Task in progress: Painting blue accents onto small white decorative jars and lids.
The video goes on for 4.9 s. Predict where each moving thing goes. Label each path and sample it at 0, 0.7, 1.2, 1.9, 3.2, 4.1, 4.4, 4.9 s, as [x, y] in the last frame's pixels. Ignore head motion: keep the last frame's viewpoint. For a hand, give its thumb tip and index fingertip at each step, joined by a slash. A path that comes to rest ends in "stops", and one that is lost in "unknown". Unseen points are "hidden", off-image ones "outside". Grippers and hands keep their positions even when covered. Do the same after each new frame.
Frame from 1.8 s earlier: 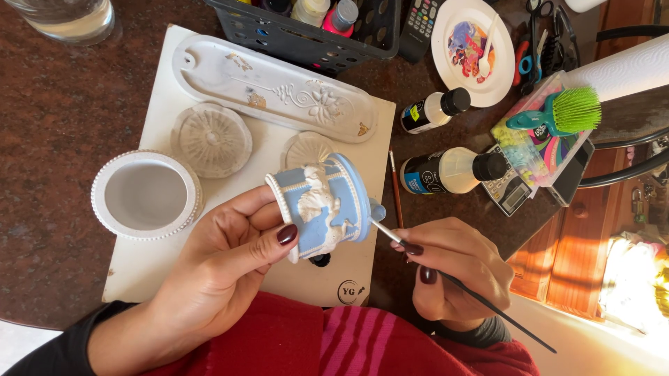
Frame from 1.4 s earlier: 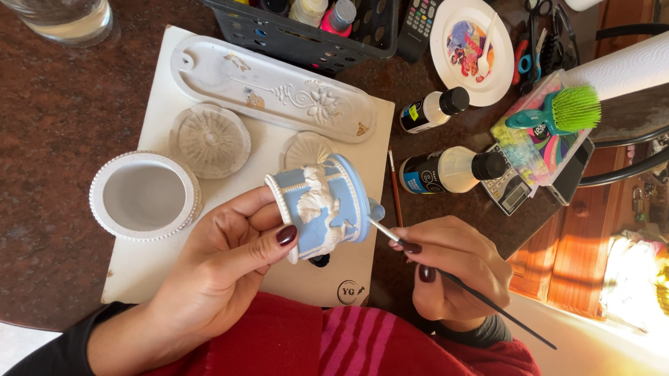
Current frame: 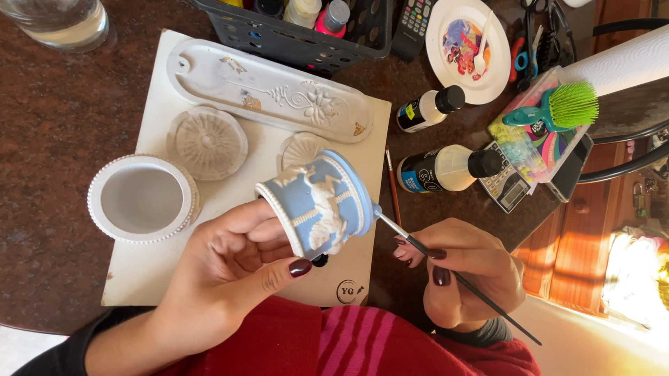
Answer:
thin black-handled paintbrush: [458, 277] [453, 282] [454, 291] [447, 303] [440, 314] [458, 298] [502, 301] [503, 278]
left hand: [297, 270]/[313, 202] [295, 264]/[311, 200] [291, 257]/[306, 193] [270, 231]/[296, 180] [262, 227]/[291, 179] [299, 275]/[301, 210] [307, 282]/[324, 246] [312, 284]/[327, 248]
right hand: [445, 260]/[446, 248] [437, 263]/[441, 252] [437, 267]/[444, 261] [419, 276]/[426, 271] [417, 286]/[421, 280] [430, 270]/[441, 261] [462, 274]/[469, 270] [449, 247]/[466, 242]

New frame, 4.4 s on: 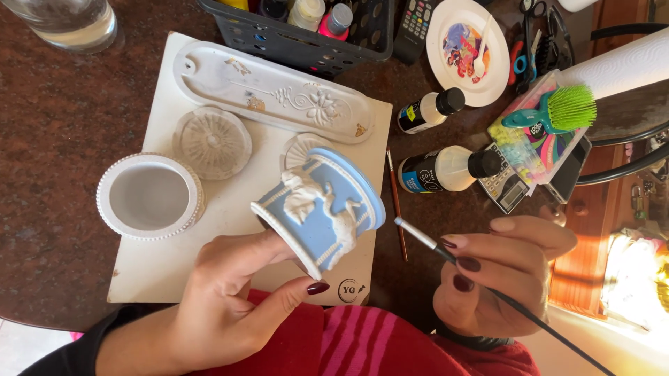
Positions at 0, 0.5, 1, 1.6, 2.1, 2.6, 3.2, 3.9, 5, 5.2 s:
blue and white carousel jar: [320, 210] [325, 212] [321, 209] [318, 205] [315, 206] [316, 193] [327, 217] [309, 216] [300, 211] [300, 208]
thin black-handled paintbrush: [502, 297] [502, 274] [499, 293] [469, 309] [467, 317] [455, 220] [405, 245] [621, 295] [537, 346] [516, 338]
left hand: [309, 279]/[325, 244] [314, 282]/[328, 246] [306, 283]/[323, 234] [289, 267]/[305, 193] [286, 254]/[306, 191] [275, 249]/[296, 168] [291, 300]/[310, 222] [296, 292]/[298, 240] [293, 288]/[292, 241] [288, 286]/[290, 237]
right hand: [462, 270]/[470, 267] [448, 243]/[466, 239] [442, 260]/[466, 263] [437, 273]/[452, 292] [461, 304]/[446, 297] [457, 261]/[458, 233] [305, 272]/[396, 209] outside/[668, 285] [465, 294]/[500, 289] [455, 273]/[492, 288]

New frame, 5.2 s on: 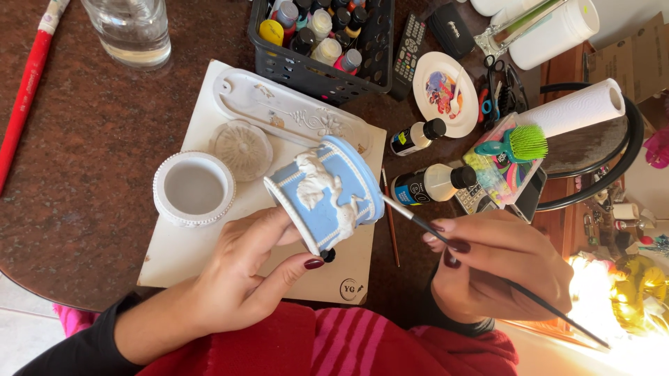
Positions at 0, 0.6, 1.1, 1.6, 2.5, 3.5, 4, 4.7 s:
blue and white carousel jar: [325, 193] [321, 190] [314, 187] [314, 183] [314, 187] [312, 185] [310, 185] [302, 172]
thin black-handled paintbrush: [493, 272] [481, 295] [419, 281] [419, 281] [473, 264] [450, 280] [449, 277] [394, 266]
left hand: [312, 260]/[318, 214] [301, 252]/[303, 184] [312, 252]/[314, 207] [307, 247]/[299, 191] [286, 226]/[302, 172] [288, 233]/[298, 173] [285, 232]/[297, 175] [294, 238]/[286, 174]
right hand: [447, 231]/[474, 240] [441, 252]/[462, 257] [388, 252]/[411, 262] [386, 252]/[412, 262] [449, 245]/[470, 224] [419, 243]/[412, 232] [419, 251]/[410, 237] [382, 238]/[380, 223]

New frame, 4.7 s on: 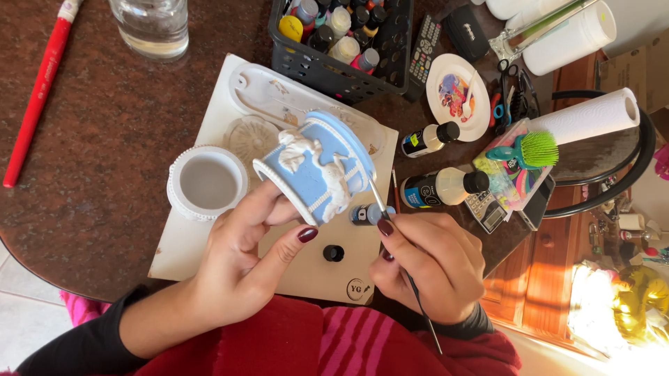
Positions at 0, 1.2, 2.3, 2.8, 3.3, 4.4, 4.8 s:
thin black-handled paintbrush: [406, 266] [433, 266] [447, 280] [426, 271] [415, 255] [414, 263] [410, 261]
left hand: [305, 233]/[300, 168] [300, 229]/[296, 161] [294, 221]/[307, 166] [298, 220]/[308, 164] [299, 220]/[310, 167] [288, 216]/[306, 163] [273, 207]/[300, 153]
right hand: [394, 237]/[393, 223] [404, 245]/[400, 232] [416, 231]/[419, 224] [391, 227]/[402, 219] [388, 210]/[390, 201] [384, 218]/[388, 210] [384, 215]/[386, 210]

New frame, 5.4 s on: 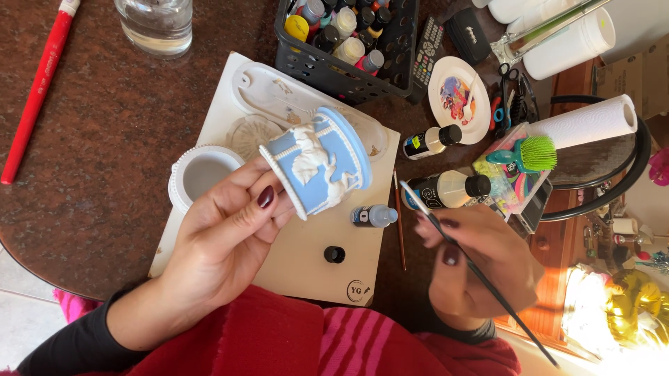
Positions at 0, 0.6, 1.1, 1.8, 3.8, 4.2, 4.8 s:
blue and white carousel jar: [317, 163] [321, 168] [320, 171] [335, 175] [313, 168] [316, 176] [315, 179]
thin black-handled paintbrush: [477, 273] [454, 277] [454, 275] [396, 221] hidden [486, 263] [449, 257]
left hand: [267, 198]/[298, 147] [275, 200]/[302, 153] [275, 200]/[304, 154] [290, 211]/[317, 161] [290, 222]/[301, 171] [298, 229]/[311, 172] [291, 224]/[311, 167]
right hand: [462, 237]/[456, 220] [419, 237]/[419, 226] [425, 241]/[427, 227] [301, 266]/[390, 173] unknown

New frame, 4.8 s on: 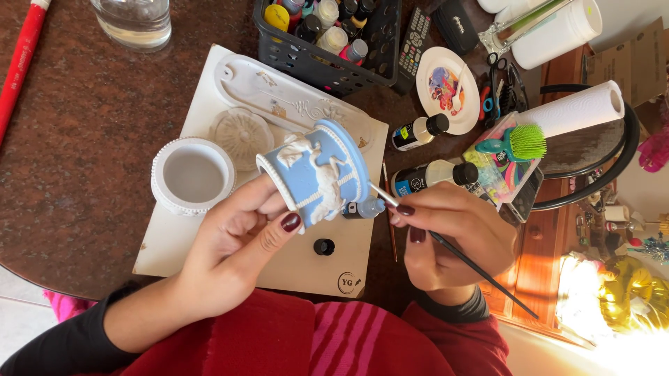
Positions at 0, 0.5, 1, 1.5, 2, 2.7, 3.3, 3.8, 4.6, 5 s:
blue and white carousel jar: [315, 175] [316, 177] [317, 177] [318, 179] [318, 182] [313, 179] [320, 184] [314, 170] [304, 156] [302, 155]
thin black-handled paintbrush: [452, 249] [442, 267] [445, 279] [435, 284] [441, 289] [486, 223] [474, 212] [433, 285] [403, 240] [402, 247]
left hand: [292, 222]/[309, 163] [281, 205]/[307, 160] [282, 203]/[307, 160] [285, 205]/[310, 163] [272, 195]/[304, 164] [259, 185]/[289, 160] [268, 197]/[293, 164] [278, 204]/[302, 155] [281, 224]/[301, 154] [261, 213]/[297, 149]
right hand: [417, 211]/[412, 205] [413, 228]/[412, 219] [410, 237]/[410, 225] [399, 239]/[402, 227] [405, 247]/[404, 234] [456, 223]/[447, 213] [446, 208]/[436, 207] [409, 246]/[408, 237] [393, 201]/[377, 191] [389, 209]/[372, 201]

